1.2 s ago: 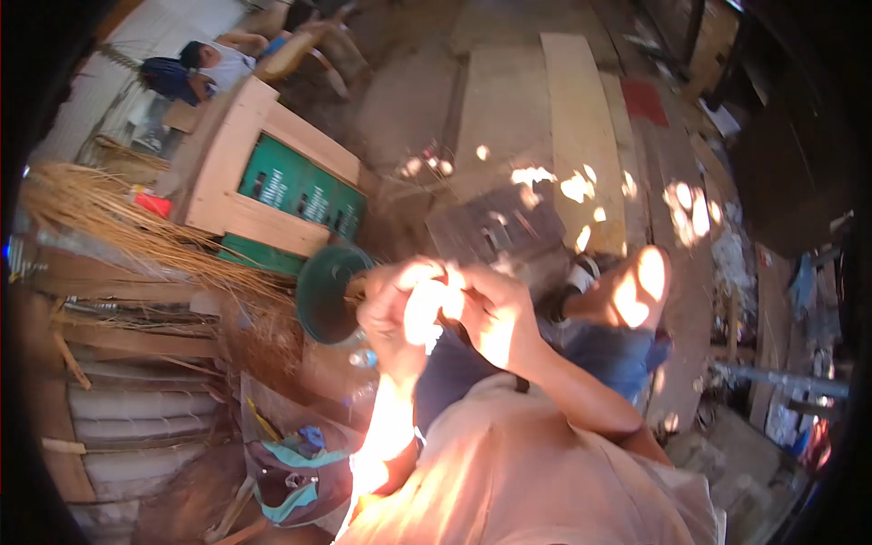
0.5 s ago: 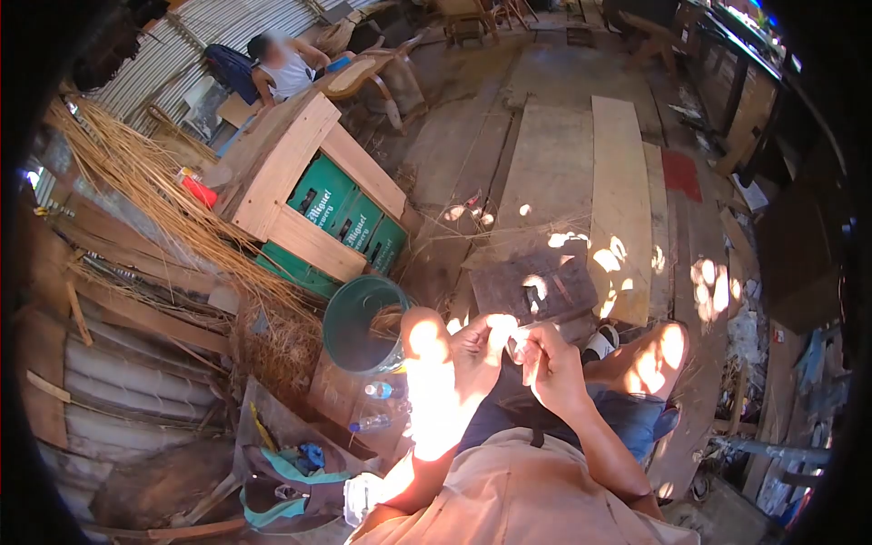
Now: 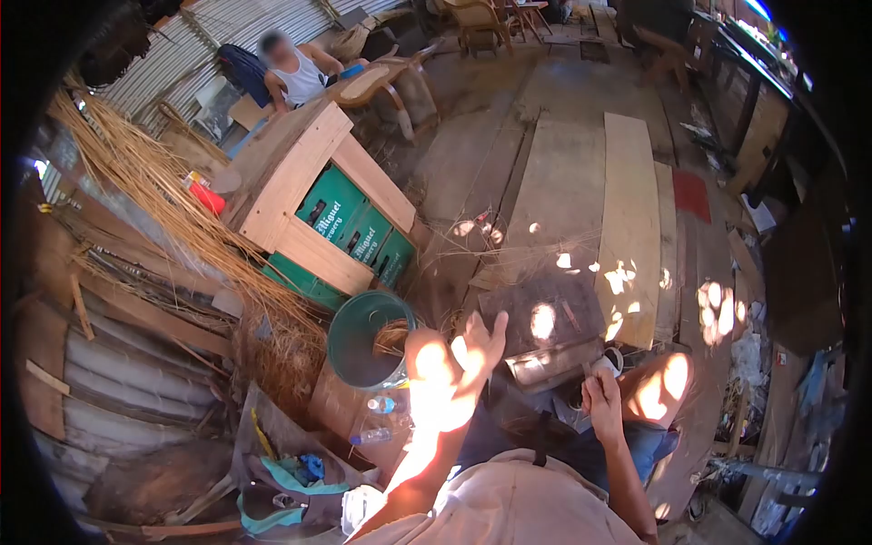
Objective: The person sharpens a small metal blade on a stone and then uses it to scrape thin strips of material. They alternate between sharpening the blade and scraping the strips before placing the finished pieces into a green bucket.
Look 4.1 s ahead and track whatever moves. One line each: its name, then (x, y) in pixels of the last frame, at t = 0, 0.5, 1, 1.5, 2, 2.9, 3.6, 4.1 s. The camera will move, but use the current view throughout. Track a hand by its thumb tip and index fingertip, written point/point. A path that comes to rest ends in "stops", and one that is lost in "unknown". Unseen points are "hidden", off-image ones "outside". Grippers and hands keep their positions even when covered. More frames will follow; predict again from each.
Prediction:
small metal blade: (589, 371) (577, 356) (563, 326) (545, 331) (544, 321) (549, 323) (537, 321) (545, 328)
left hand: (503, 316)/(473, 311) (490, 325)/(479, 315) (540, 338)/(532, 295) (540, 338)/(539, 311) (539, 334)/(541, 308) (540, 335)/(539, 310) stops
right hand: (591, 378)/(587, 384) (577, 366)/(573, 351) (571, 340)/(573, 320) (552, 350)/(553, 329) (548, 343)/(549, 320) (550, 329)/(555, 325) (541, 335)/(540, 316) (551, 345)/(548, 325)

